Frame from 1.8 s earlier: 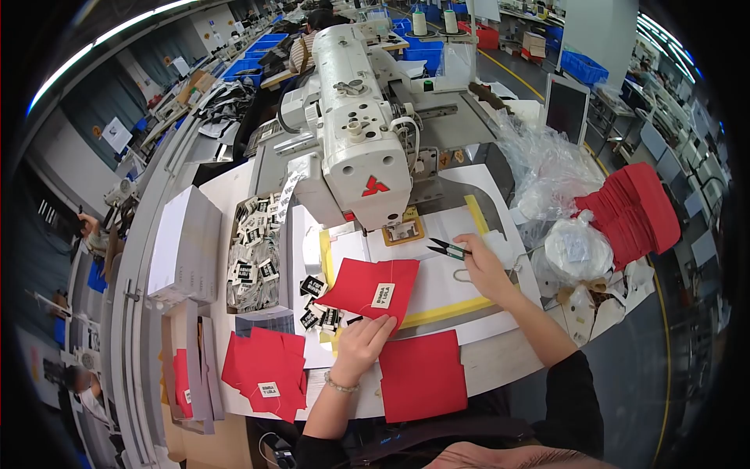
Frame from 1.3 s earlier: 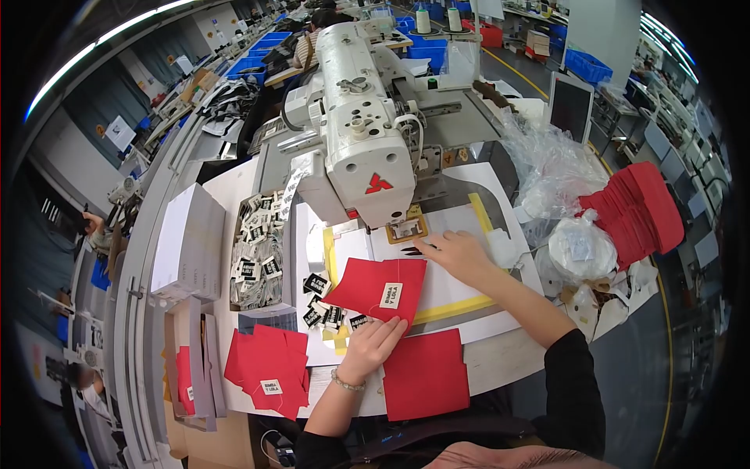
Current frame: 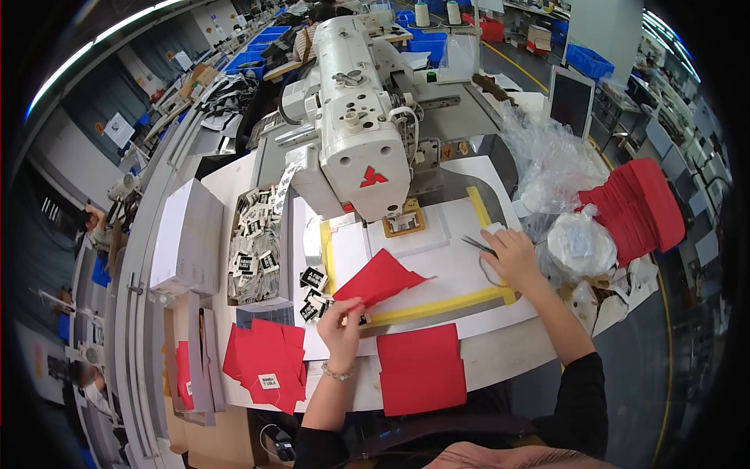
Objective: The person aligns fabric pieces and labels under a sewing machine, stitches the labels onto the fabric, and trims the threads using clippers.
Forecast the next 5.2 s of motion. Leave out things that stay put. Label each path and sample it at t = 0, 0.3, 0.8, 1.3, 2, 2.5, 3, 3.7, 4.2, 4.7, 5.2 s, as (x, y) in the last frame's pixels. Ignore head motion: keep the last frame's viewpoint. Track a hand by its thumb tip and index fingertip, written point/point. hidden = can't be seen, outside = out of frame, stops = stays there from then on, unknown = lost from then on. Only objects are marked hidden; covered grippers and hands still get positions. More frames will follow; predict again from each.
red fabric piece with sewn white label: (377, 281) (365, 278) (366, 278) (420, 291) (421, 289) stops
left hand: (357, 306)/(358, 300) (325, 292)/(329, 288) (339, 298)/(336, 295) (385, 326)/(399, 322) (395, 332)/(406, 328) unknown
right hand: (482, 255)/(483, 235) (461, 267)/(458, 245) (397, 274)/(389, 267) (470, 313)/(452, 314) (460, 314)/(445, 310) (458, 315)/(443, 310) (458, 324)/(438, 322) (459, 314)/(444, 311) stops

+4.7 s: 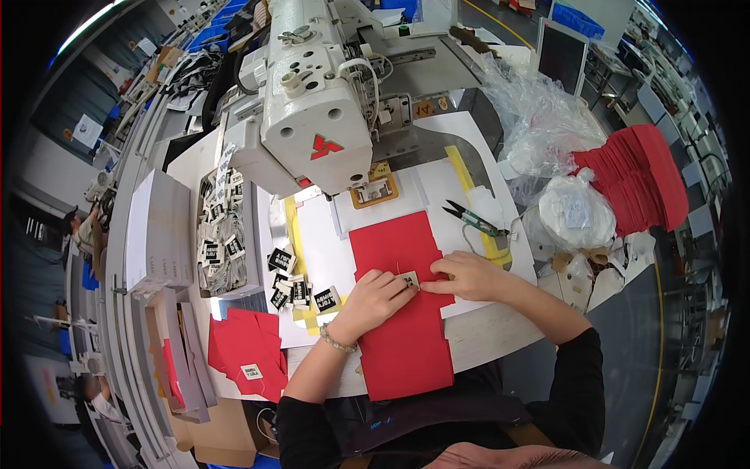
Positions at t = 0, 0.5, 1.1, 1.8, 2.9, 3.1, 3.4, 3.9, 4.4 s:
left hand: (402, 298)/(412, 289) (403, 298)/(412, 290) (403, 297)/(412, 290) (403, 297)/(412, 290) (382, 326)/(386, 316) (383, 330)/(397, 316) (386, 327)/(402, 310) (393, 319)/(401, 306) (368, 247)/(370, 242)
right hand: (443, 288)/(424, 289) (439, 288)/(423, 289) (440, 288)/(424, 289) (443, 286)/(427, 288) (448, 269)/(445, 265) (452, 268)/(448, 267) (452, 274)/(447, 273) (446, 281)/(442, 280) (457, 260)/(450, 228)

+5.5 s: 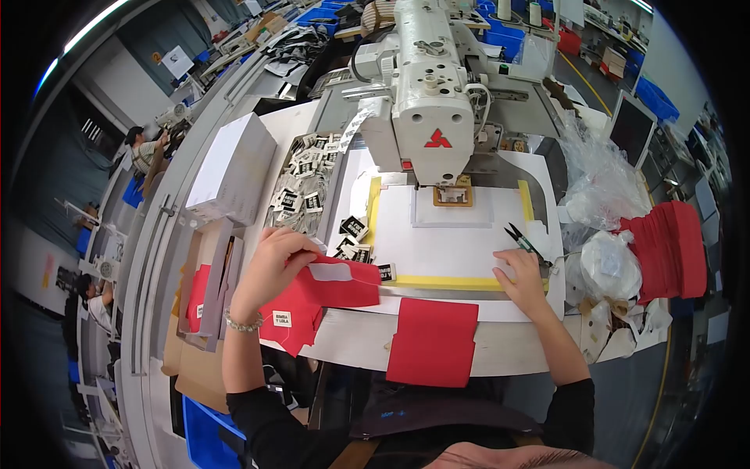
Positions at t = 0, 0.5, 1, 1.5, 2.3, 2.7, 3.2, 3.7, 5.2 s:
red fabric piece with sewn white label: (334, 283) (275, 277) (283, 280) stops
small white backing patch: hidden hidden hidden hidden hidden hidden (543, 229) (530, 206) (450, 219)
left hand: (310, 256)/(313, 257) (260, 305)/(257, 302) (300, 307)/(299, 305) (369, 271)/(375, 263) (462, 248)/(468, 242) (468, 246)/(471, 241) (466, 248)/(468, 243) (464, 242)/(468, 233) (450, 251)/(454, 213)
right hand: (496, 272)/(497, 257) (495, 274)/(495, 263) (495, 277)/(495, 266) (492, 282)/(490, 272) (539, 238)/(543, 218) (543, 238)/(543, 222) (542, 229)/(543, 227) (536, 210)/(537, 209) (461, 243)/(461, 219)

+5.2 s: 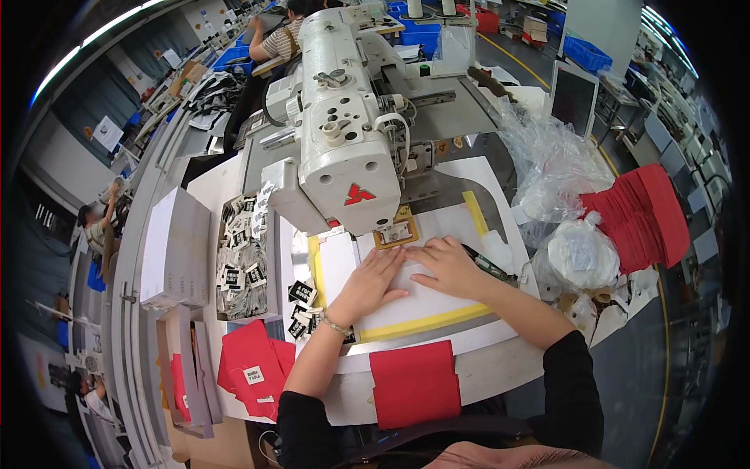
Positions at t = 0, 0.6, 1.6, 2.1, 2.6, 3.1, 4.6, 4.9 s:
small white backing patch: (398, 257) (394, 248) (394, 238) stops
left hand: (406, 292)/(400, 252) (414, 280)/(399, 255) (424, 271)/(407, 235) (431, 286)/(411, 257) (431, 292)/(407, 254) (438, 291)/(412, 257) (418, 272)/(408, 239) (415, 268)/(406, 239)

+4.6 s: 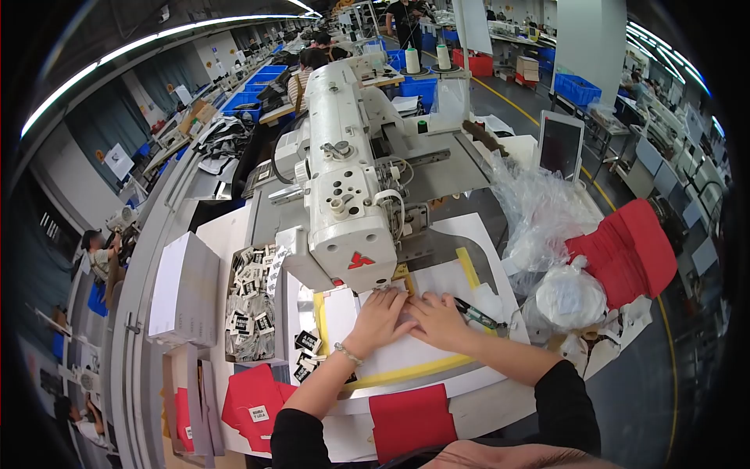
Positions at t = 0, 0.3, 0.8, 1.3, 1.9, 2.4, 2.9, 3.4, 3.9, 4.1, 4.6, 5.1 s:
stack of red fabric pieces: (412, 422) (412, 422) (412, 422) (412, 422) (412, 422) (412, 422) (412, 422) (412, 422) (402, 430) (409, 437) (414, 368) (414, 364)
left hand: (414, 323)/(405, 294) (411, 320)/(403, 294) (405, 316)/(399, 294) (401, 316)/(398, 297) (399, 315)/(399, 294) (399, 314)/(400, 294) (396, 316)/(401, 295) (397, 374)/(393, 339) (391, 415)/(391, 404) (400, 431)/(403, 419) (420, 341)/(421, 322) (414, 346)/(420, 319)
right hand: (411, 330)/(408, 307) (409, 330)/(407, 308) (407, 329)/(409, 307) (408, 329)/(409, 309) (408, 328)/(408, 306) (408, 327)/(409, 303) (408, 326)/(409, 300) (409, 327)/(407, 299) (410, 325)/(408, 299) (410, 325)/(408, 299) (427, 307)/(423, 302) (444, 307)/(445, 288)

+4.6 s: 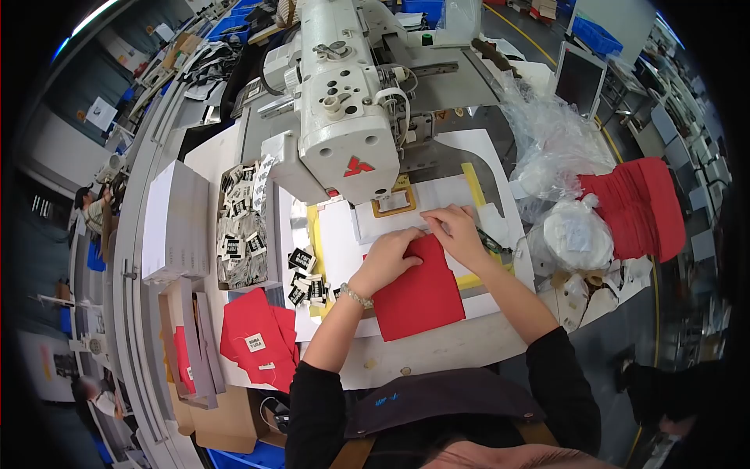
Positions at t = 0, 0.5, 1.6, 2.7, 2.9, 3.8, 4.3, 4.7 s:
black and green thread clippers: (489, 242) (469, 228) (483, 230) (486, 235) (486, 235) hidden hidden hidden
plain red fabric piece: hidden hidden hidden (411, 283) (420, 271) (450, 236) (455, 212) (420, 205)
left hand: (421, 260)/(423, 239) (414, 265)/(421, 236) (416, 268)/(427, 241) (406, 262)/(405, 247) (438, 303)/(433, 275) (414, 276)/(425, 261) (413, 248)/(426, 235) (387, 242)/(397, 228)
right hand: (430, 224)/(425, 218) (448, 225)/(450, 204) (478, 236)/(481, 219) (438, 294)/(416, 282) (451, 276)/(436, 251) (467, 259)/(469, 205) (472, 232)/(477, 182) (441, 217)/(441, 167)

